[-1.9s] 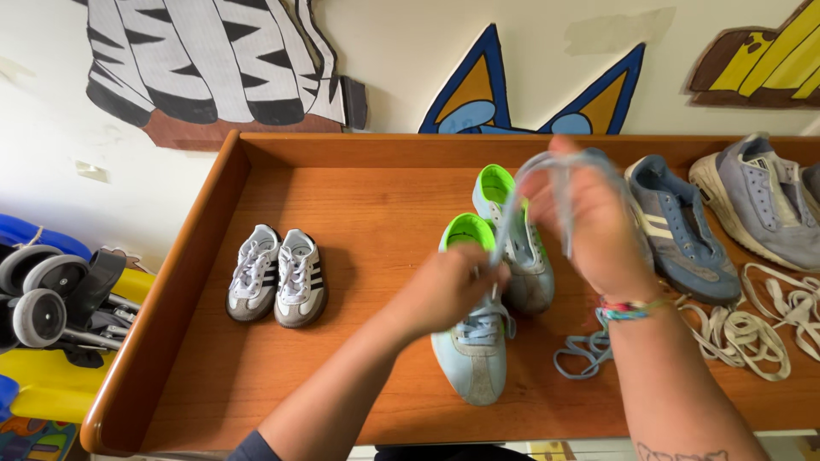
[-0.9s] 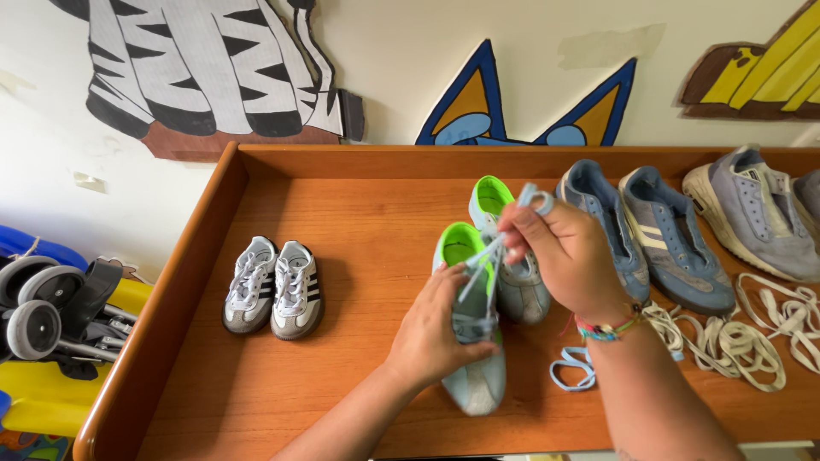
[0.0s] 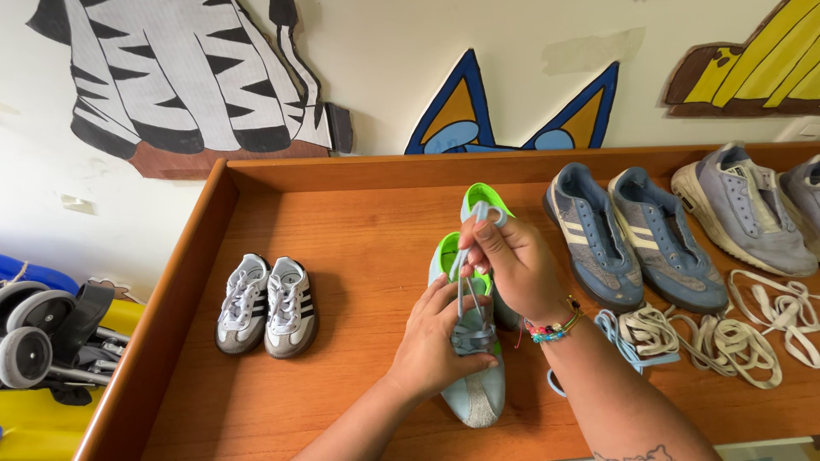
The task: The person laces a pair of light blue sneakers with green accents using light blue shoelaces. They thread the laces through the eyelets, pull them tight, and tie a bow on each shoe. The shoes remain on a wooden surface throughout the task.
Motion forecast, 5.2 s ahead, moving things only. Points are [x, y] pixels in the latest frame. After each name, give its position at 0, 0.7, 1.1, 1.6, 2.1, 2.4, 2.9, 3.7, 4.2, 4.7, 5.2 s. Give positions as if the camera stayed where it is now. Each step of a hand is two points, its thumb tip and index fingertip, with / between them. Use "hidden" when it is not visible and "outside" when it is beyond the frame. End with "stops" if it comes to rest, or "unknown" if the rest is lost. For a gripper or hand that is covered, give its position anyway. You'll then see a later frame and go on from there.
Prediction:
light blue shoelace: [469, 275] [461, 291] [454, 295] [452, 294] [465, 303] [472, 313] [477, 321] [485, 346] [479, 338] stops
left hand: [490, 368]/[485, 298] [494, 356]/[460, 272] [492, 347]/[453, 262] [489, 352]/[450, 268] [464, 282]/[470, 255] [425, 243]/[442, 235] [407, 258]/[406, 251] [468, 421]/[487, 420] [460, 333]/[451, 306] [442, 329]/[450, 321] [442, 338]/[435, 335]
right hand: [480, 224]/[461, 248] [485, 303]/[486, 287] [476, 320]/[479, 311] [474, 303]/[469, 291] [471, 305]/[467, 285] [539, 245]/[523, 251] [590, 234]/[554, 219] [653, 207]/[635, 216] [570, 273]/[556, 263] [516, 305]/[505, 292] [514, 312]/[514, 307]

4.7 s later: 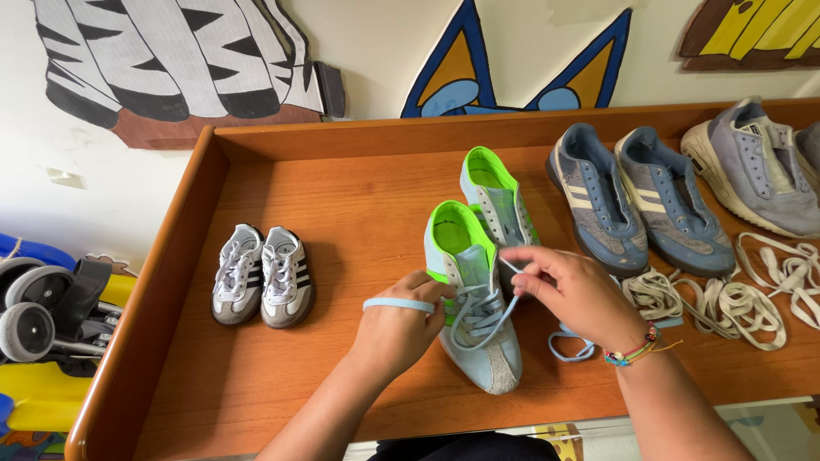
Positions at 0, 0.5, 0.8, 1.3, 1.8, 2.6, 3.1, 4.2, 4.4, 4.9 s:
light blue shoelace: [477, 314] [475, 314] [474, 314] [476, 314] [468, 309] [468, 315] [466, 313] [472, 302] [480, 291] [471, 300]
left hand: [440, 305]/[448, 297] [439, 314]/[433, 311] [422, 338]/[384, 340] [437, 330]/[410, 333] [381, 301]/[384, 284] [431, 276]/[428, 257] [434, 290]/[433, 281] [476, 323]/[457, 257] [476, 327]/[464, 262] [495, 272]/[493, 274]
right hand: [516, 280]/[505, 266] [515, 288]/[514, 282] [497, 288]/[503, 287] [484, 286]/[494, 279] [467, 274]/[471, 270] [468, 292]/[466, 281] [468, 293]/[464, 281] [472, 272]/[470, 265] [503, 233]/[500, 224] [488, 268]/[491, 235]

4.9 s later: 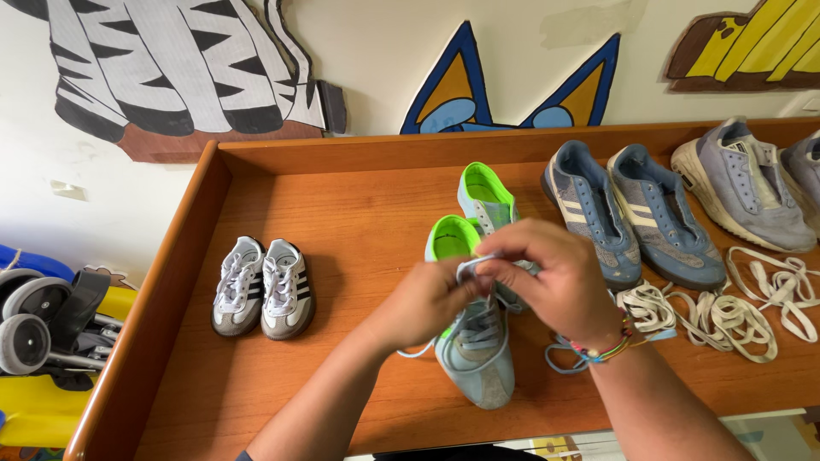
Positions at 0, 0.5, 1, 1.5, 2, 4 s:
light blue shoelace: [469, 307] [487, 286] [490, 268] [482, 248] [462, 289] [460, 294]
left hand: [492, 280]/[491, 282] [490, 376]/[478, 242] [482, 341]/[460, 266] [493, 266]/[488, 270] [445, 333]/[454, 248] [140, 139]/[180, 153]
right hand: [485, 276]/[488, 244] [467, 279]/[476, 297] [548, 194]/[530, 224] [526, 206]/[504, 180] [465, 277]/[462, 294] outside/[802, 154]

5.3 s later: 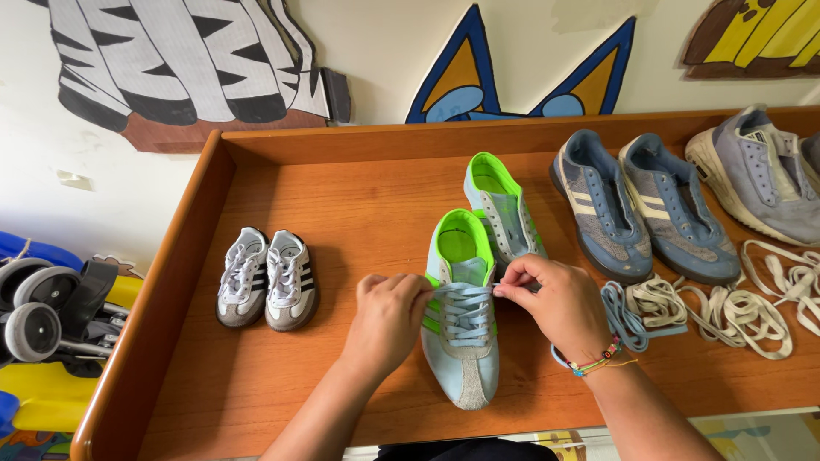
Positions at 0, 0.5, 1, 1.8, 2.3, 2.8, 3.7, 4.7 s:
left hand: [431, 291]/[428, 289] [416, 284]/[419, 281] [421, 283]/[424, 285] [436, 277]/[434, 276] [449, 281]/[440, 278] [477, 301]/[456, 261] [480, 287]/[470, 265] [517, 271]/[527, 243]
right hand: [498, 289]/[508, 283] [506, 290]/[500, 283] [478, 283]/[491, 272] [468, 281]/[463, 269] [463, 284]/[462, 277] [483, 265]/[474, 261] [470, 277]/[465, 268] [464, 272]/[462, 250]

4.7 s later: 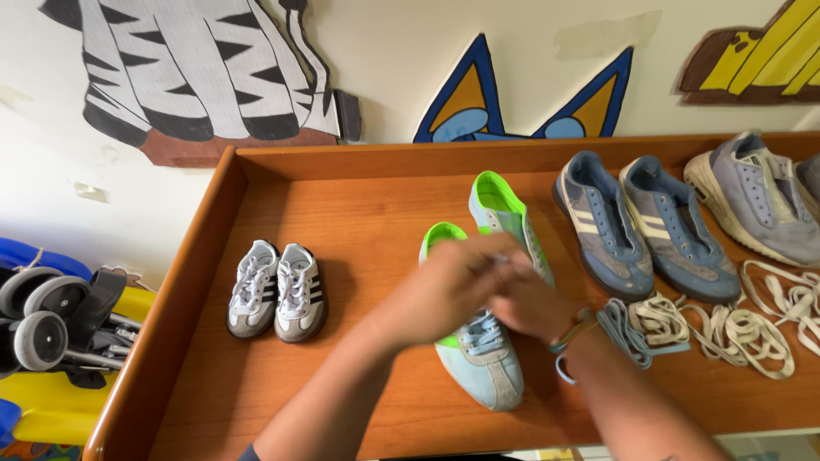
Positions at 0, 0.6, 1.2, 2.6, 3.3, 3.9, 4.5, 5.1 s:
light blue shoelace: [482, 320] [474, 285] [483, 264] [501, 259] [509, 271] [501, 281] [478, 306] [480, 317]
left hand: [518, 283]/[528, 256] [476, 316]/[456, 269] [478, 322]/[464, 274] [497, 243]/[515, 219] [555, 228]/[557, 206] [526, 225]/[524, 214] [231, 180]/[268, 185] [419, 296]/[426, 286]
right hand: [467, 285]/[464, 263] [478, 246]/[475, 253] [522, 191]/[500, 216] [642, 170]/[622, 166] [627, 186]/[614, 181] [552, 231]/[557, 200] [762, 217]/[739, 224] [549, 291]/[540, 274]

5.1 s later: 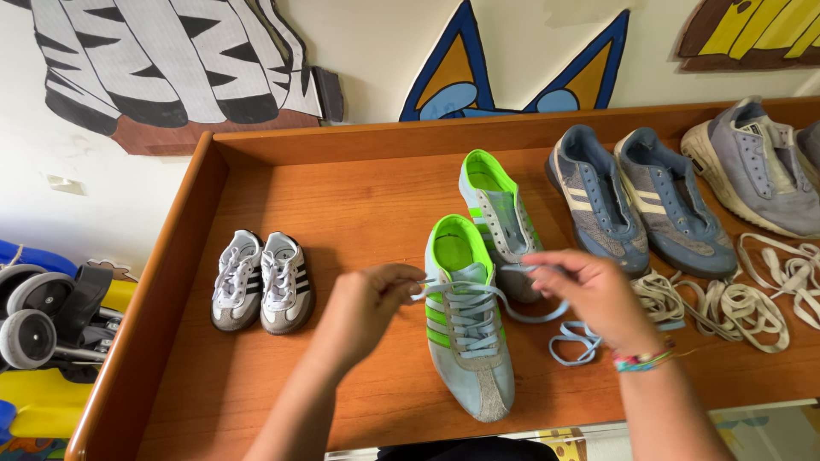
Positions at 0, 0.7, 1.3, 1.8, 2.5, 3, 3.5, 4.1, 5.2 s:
light blue shoelace: [471, 305] [471, 310] [470, 315] [472, 318] [479, 313] [475, 288] [473, 290] [470, 292] [480, 327]
left hand: [408, 285]/[415, 275] [421, 287]/[419, 286] [424, 290]/[423, 285] [438, 292]/[440, 290] [488, 320]/[458, 259] [476, 321]/[454, 265] [476, 259]/[486, 254] [486, 314]/[464, 246] [450, 352]/[429, 291]
right hand: [542, 276]/[532, 259] [513, 288]/[514, 278] [496, 277]/[491, 262] [469, 280]/[475, 275] [466, 281]/[466, 273] [529, 215]/[532, 203] [482, 275]/[493, 257] [459, 254]/[459, 259] [552, 362]/[536, 349]

